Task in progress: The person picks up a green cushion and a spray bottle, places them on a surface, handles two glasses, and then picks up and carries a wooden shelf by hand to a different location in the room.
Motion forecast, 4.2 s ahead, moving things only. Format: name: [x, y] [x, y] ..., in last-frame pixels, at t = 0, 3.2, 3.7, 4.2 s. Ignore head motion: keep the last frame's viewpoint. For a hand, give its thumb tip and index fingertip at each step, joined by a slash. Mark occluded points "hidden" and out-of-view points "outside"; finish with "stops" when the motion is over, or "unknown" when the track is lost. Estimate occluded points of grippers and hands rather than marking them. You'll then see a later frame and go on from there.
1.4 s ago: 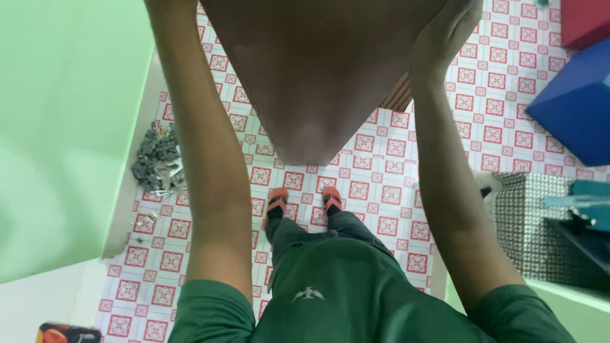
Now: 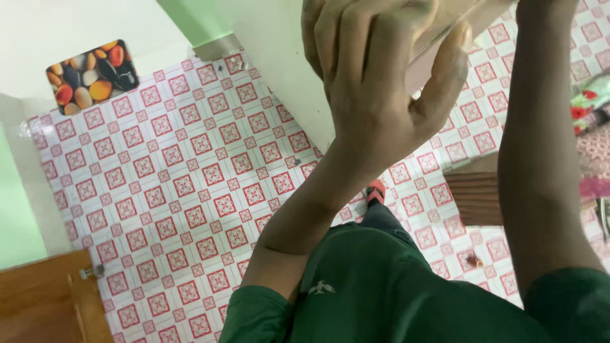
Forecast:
tall brown wooden shelf: [353, 67] outside outside outside
left hand: [460, 33]/[430, 12] outside outside outside

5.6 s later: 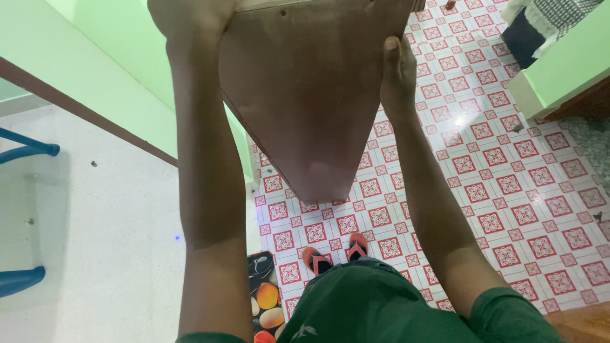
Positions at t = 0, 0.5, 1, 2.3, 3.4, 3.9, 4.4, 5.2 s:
tall brown wooden shelf: [310, 76] [293, 100] [285, 113] [336, 98] [458, 235] [471, 267] [423, 220] [417, 213]
right hand: [393, 42]/[379, 31] [377, 79]/[376, 56] [340, 158]/[380, 148] [384, 207]/[427, 207] outside outside outside [586, 300]/[592, 271]

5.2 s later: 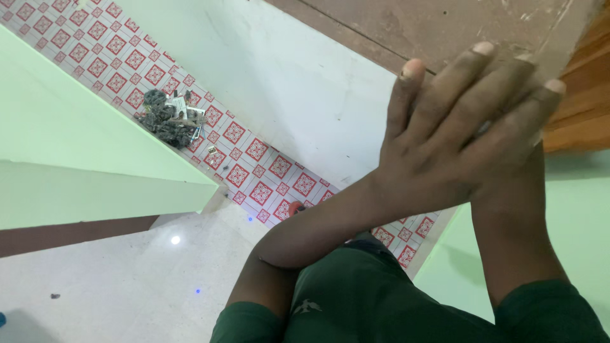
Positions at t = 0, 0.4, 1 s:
tall brown wooden shelf: [381, 62] [358, 75] [365, 107]
left hand: [520, 108]/[526, 80] [555, 100]/[505, 101] [421, 210]/[379, 225]
right hand: [541, 28]/[529, 8] outside [521, 0]/outside

